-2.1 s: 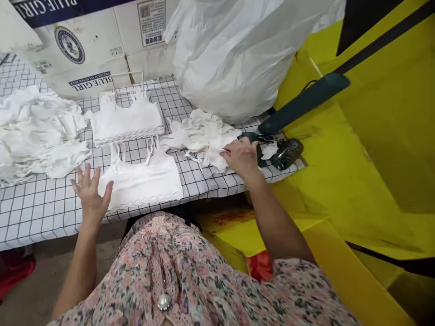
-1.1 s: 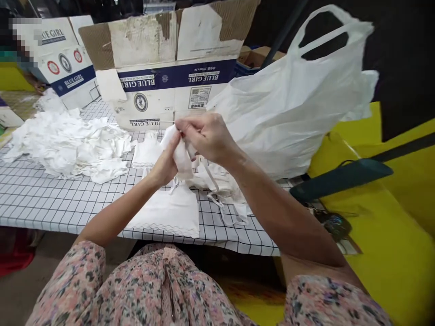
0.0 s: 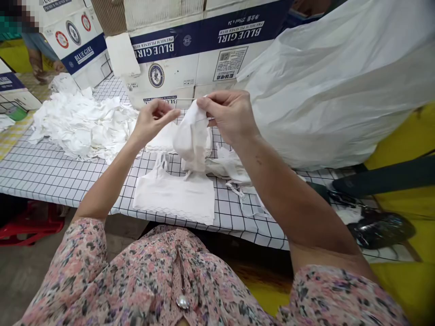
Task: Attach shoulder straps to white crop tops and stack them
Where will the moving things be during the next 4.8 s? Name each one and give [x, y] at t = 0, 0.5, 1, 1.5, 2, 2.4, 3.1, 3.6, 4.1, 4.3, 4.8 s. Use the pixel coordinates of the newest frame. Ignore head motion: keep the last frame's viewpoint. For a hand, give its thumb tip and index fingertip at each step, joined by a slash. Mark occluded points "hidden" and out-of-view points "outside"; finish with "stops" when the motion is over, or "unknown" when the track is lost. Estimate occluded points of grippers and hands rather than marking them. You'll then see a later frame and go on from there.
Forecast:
white crop top with thin straps: [192, 136] [181, 128] [195, 135] [199, 130] [204, 134] [207, 146] [235, 114] [191, 91] [183, 85] [184, 105] [182, 161]
left hand: [184, 114]/[171, 118] [179, 99]/[174, 96] [162, 93]/[152, 102] [153, 106]/[150, 104] [218, 99]/[207, 101] [221, 132]/[214, 125] [169, 126]/[166, 122] [146, 73]/[148, 62] unknown
right hand: [193, 95]/[198, 107] [188, 143]/[192, 142] [223, 123]/[231, 125] [247, 120]/[263, 116] [222, 120]/[220, 105] [230, 131]/[220, 121] [328, 53]/[319, 48] [234, 81]/[250, 63] [225, 77]/[237, 69] [219, 100]/[230, 92] [217, 160]/[216, 158]

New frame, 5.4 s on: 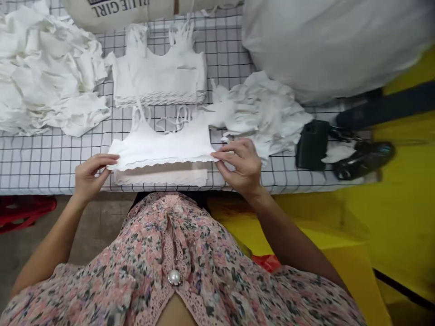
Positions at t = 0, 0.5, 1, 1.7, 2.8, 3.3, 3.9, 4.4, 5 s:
white crop top with thin straps: [165, 148] [166, 153] [167, 158] [171, 161] [172, 161] [172, 161] [172, 161] [171, 159] [165, 160]
left hand: [116, 168]/[121, 167] [120, 174]/[124, 173] [125, 174]/[135, 169] [147, 173]/[151, 157] [155, 165]/[152, 145] [154, 165]/[152, 143] [154, 165]/[152, 143] [153, 164]/[151, 143] [150, 140]/[153, 129]
right hand: [216, 160]/[208, 160] [209, 170]/[203, 170] [189, 187]/[185, 167] [193, 162]/[188, 147] [144, 93]/[146, 97] [156, 94]/[153, 96] [146, 114]/[149, 114] [159, 78]/[157, 77] [153, 119]/[148, 109]

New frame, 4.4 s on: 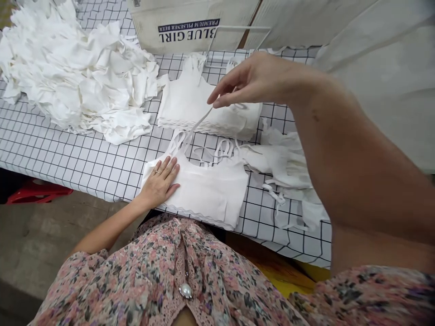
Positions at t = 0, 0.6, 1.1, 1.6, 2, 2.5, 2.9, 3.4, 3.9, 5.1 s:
white crop top with thin straps: [200, 188] [199, 194] [199, 197] [199, 192] [195, 191] [192, 192] [193, 194] stops
left hand: [177, 185]/[182, 164] [187, 167]/[191, 155] [192, 174]/[184, 177] [188, 168]/[180, 173] [172, 177]/[169, 168] [166, 176]/[163, 176] [168, 179]/[170, 180] stops
right hand: [213, 107]/[211, 105] [200, 151]/[196, 139] [190, 167]/[180, 159] [181, 167]/[183, 168] [186, 166]/[189, 170] [177, 171]/[177, 174] [173, 178]/[170, 181] [174, 179]/[173, 181] [175, 179]/[174, 181] [176, 173]/[181, 181]

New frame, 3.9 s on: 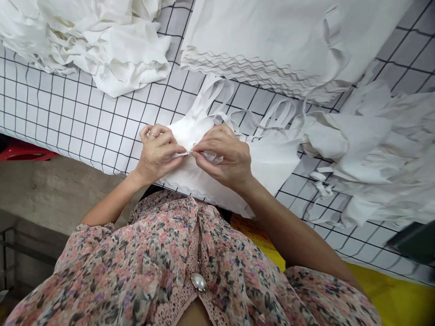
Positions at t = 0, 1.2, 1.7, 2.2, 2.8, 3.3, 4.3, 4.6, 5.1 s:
white crop top with thin straps: [214, 177] [215, 175] [219, 166] [216, 164] [211, 160] [215, 161] [217, 159] [219, 161] [221, 162]
left hand: [186, 154]/[185, 154] [185, 152]/[185, 151] [177, 140]/[170, 144] [165, 141]/[165, 132] [186, 162]/[194, 132] [230, 160]/[242, 152] [304, 119]/[308, 125] [294, 124]/[295, 129] [292, 114]/[295, 118]
right hand: [192, 153]/[190, 156] [194, 145]/[198, 156] [222, 70]/[228, 73] [230, 93]/[223, 87] [201, 183]/[218, 154] [298, 87]/[289, 94] [322, 107]/[286, 97] [316, 115]/[326, 111] outside

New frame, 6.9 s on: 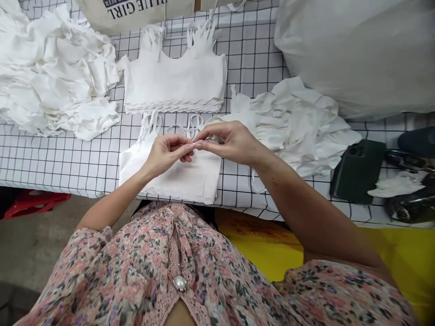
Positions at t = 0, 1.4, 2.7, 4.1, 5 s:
left hand: [198, 144]/[194, 148] [178, 161]/[177, 164] [181, 145]/[176, 148] [181, 151]/[179, 148] [177, 161]/[181, 163]
right hand: [192, 145]/[195, 148] [176, 159]/[177, 161] [203, 120]/[199, 121] [192, 141]/[194, 145] [186, 159]/[185, 163]

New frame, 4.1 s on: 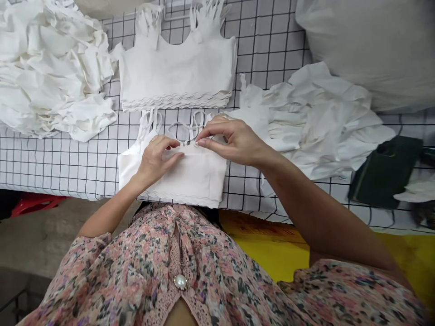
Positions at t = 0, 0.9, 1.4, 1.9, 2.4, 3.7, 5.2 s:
left hand: [183, 153]/[180, 148] [179, 163]/[183, 165] [182, 169]/[184, 170] [182, 170]/[183, 171] [182, 171]/[183, 171] [179, 153]/[177, 148] [136, 176]/[133, 160]
right hand: [195, 143]/[197, 147] [188, 161]/[188, 166] [189, 163]/[192, 170] [190, 162]/[194, 169] [185, 163]/[191, 169] [206, 99]/[208, 103] [218, 197]/[229, 171]

